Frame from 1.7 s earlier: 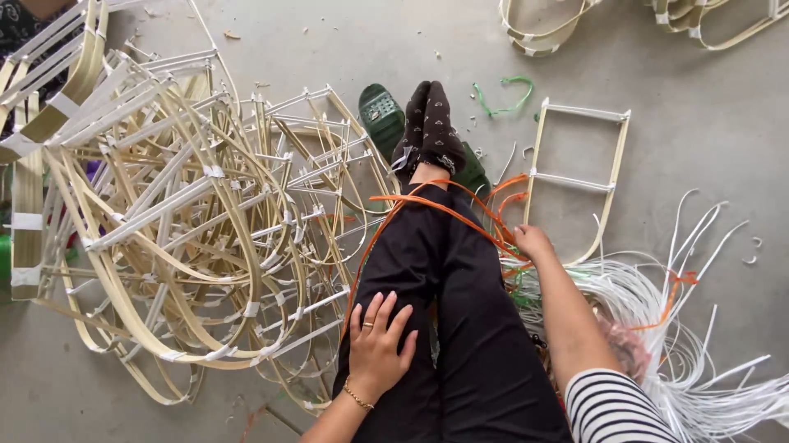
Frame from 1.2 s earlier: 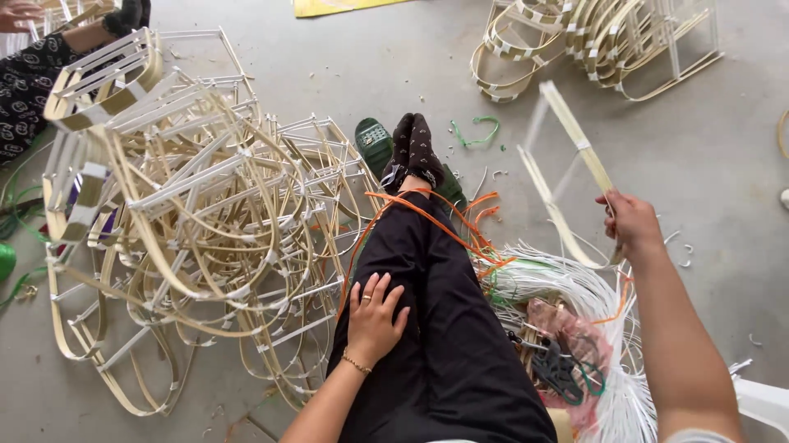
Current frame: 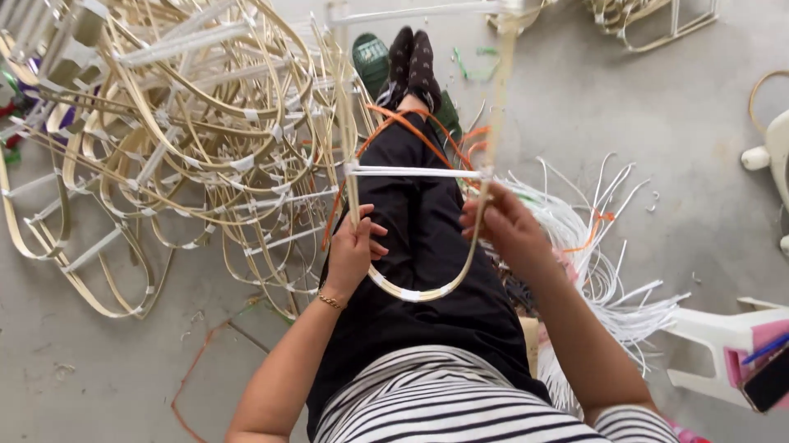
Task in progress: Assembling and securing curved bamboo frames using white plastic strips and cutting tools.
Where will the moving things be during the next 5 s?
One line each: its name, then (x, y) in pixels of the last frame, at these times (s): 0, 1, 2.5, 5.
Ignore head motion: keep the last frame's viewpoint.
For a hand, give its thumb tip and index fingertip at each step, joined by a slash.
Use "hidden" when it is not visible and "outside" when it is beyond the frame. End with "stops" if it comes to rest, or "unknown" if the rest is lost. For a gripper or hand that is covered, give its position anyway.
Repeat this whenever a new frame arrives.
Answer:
U-shaped bamboo frame: (419, 170) (425, 193) (404, 240) hidden
left hand: (367, 218)/(371, 208) (360, 204)/(362, 184) (322, 196)/(344, 189) unknown
right hand: (489, 216)/(478, 190) (476, 226)/(474, 193) (466, 246)/(463, 213) (489, 241)/(479, 237)

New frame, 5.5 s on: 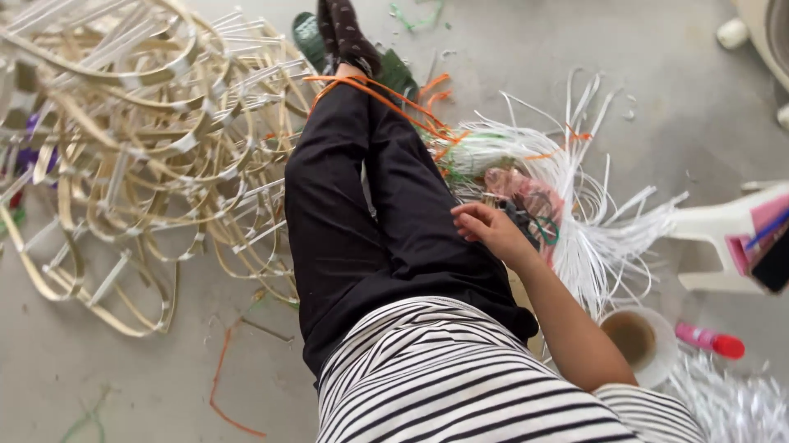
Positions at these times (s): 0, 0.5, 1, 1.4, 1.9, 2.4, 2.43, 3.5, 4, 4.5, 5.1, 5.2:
large tangled pile of bamboo frames: (142, 160) (142, 160) (157, 115) (168, 112) (246, 68) stops
small bunch of bamboo frames: outside outside outside outside outside outside outside outside hidden hidden (470, 25) (464, 21)
right hand: (463, 219)/(454, 216) (454, 237)/(446, 233) (461, 229)/(452, 231) (464, 225)/(455, 228) (465, 232)/(455, 233) (562, 218)/(551, 216) (571, 216)/(559, 214) outside unknown

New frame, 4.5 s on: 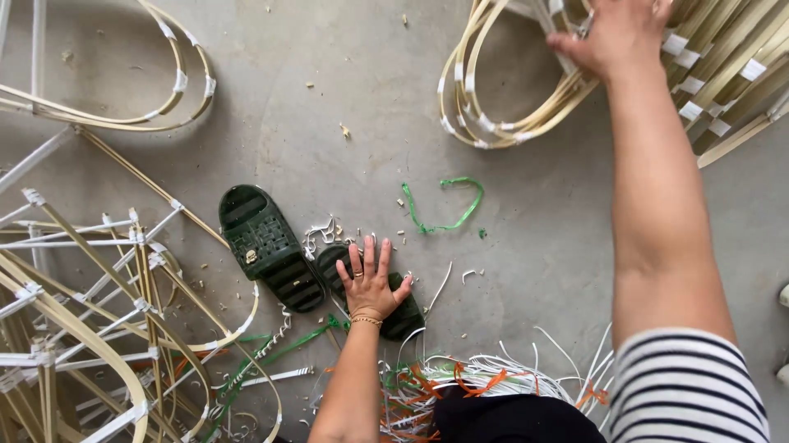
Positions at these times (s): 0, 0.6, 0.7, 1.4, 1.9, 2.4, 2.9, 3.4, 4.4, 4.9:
small bunch of bamboo frames: hidden (467, 210) (458, 235) (434, 243) stops
large bunch of bamboo frames: (727, 68) (727, 68) (727, 68) (620, 108) (647, 173) (573, 300) (583, 304) stops
U-shaped bamboo frame: hidden hidden hidden hidden hidden hidden (653, 215) (643, 165) outside outside
left hand: (408, 275)/(385, 238) (406, 274)/(379, 238) (405, 273)/(377, 237) (405, 277)/(380, 239) (407, 267)/(380, 233) (395, 274)/(372, 235) (397, 275)/(368, 237) (396, 274)/(372, 233) (369, 425)/(354, 383) outside

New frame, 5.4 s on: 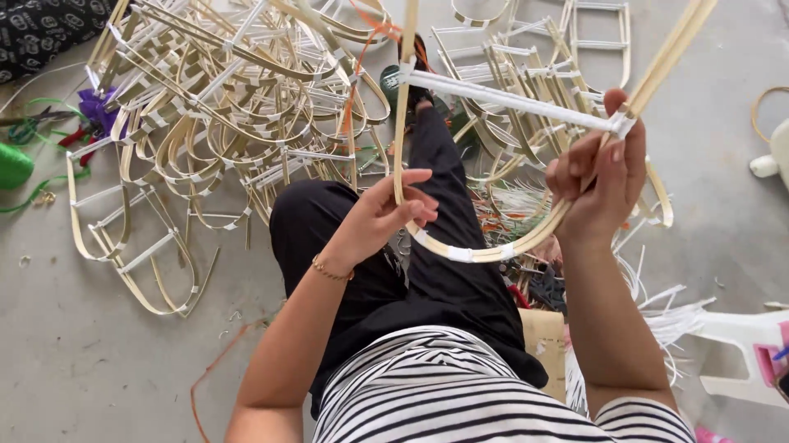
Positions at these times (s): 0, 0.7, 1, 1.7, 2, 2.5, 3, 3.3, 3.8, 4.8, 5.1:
U-shaped bamboo frame: (512, 101) (459, 144) (444, 165) (427, 176) (424, 182) (407, 183) (399, 177) (267, 231) (347, 275) (374, 331) (378, 351)
red-handled pruning shears: hidden hidden hidden hidden hidden hidden hidden (520, 253) (520, 253) (544, 223) (504, 279)
left hand: (416, 201)/(427, 173) (377, 154)/(388, 142) (375, 159)/(388, 152) (366, 125)/(368, 113) (361, 138)/(366, 133) (313, 124)/(338, 110) (300, 98)/(324, 98) (291, 77)/(303, 96) (377, 225)/(386, 243) (416, 240)/(429, 244) (419, 253)/(436, 244)
right hand: (611, 143)/(605, 104) (528, 169)/(513, 148) (511, 185)/(495, 162) (515, 162)/(484, 151) (514, 151)/(493, 150) (491, 169)/(474, 160) (474, 184)/(460, 167) (584, 175)/(584, 158) (522, 269)/(536, 248) (542, 253)/(526, 239) (514, 318)/(495, 276)

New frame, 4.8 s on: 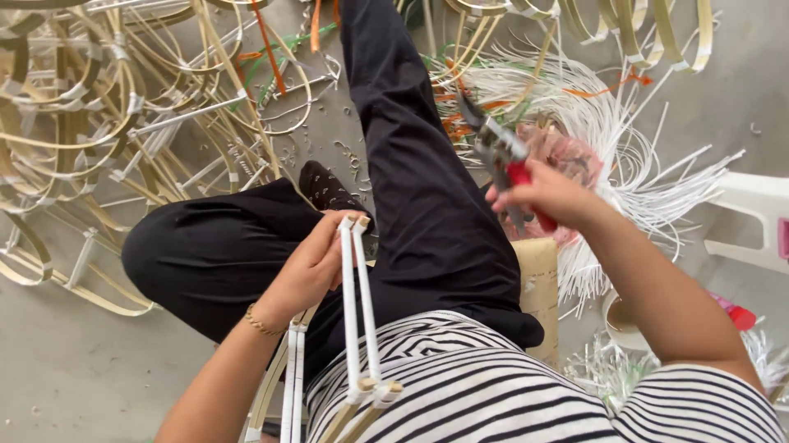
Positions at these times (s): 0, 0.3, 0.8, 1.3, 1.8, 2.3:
U-shaped bamboo frame: (323, 363) (330, 389) (341, 394) (353, 388) (285, 342) (353, 114)
red-handled pruning shears: (503, 154) (466, 239) (428, 268) (423, 260) (490, 178) (505, 212)
left hand: (346, 235)/(364, 232) (351, 256)/(370, 235) (356, 257)/(368, 247) (368, 258)/(376, 249) (237, 189)/(256, 179) outside
right hand: (505, 195)/(486, 177) (484, 284)/(456, 236) (451, 308)/(414, 247) (433, 291)/(415, 247) (482, 213)/(476, 181) (515, 150)/(491, 130)

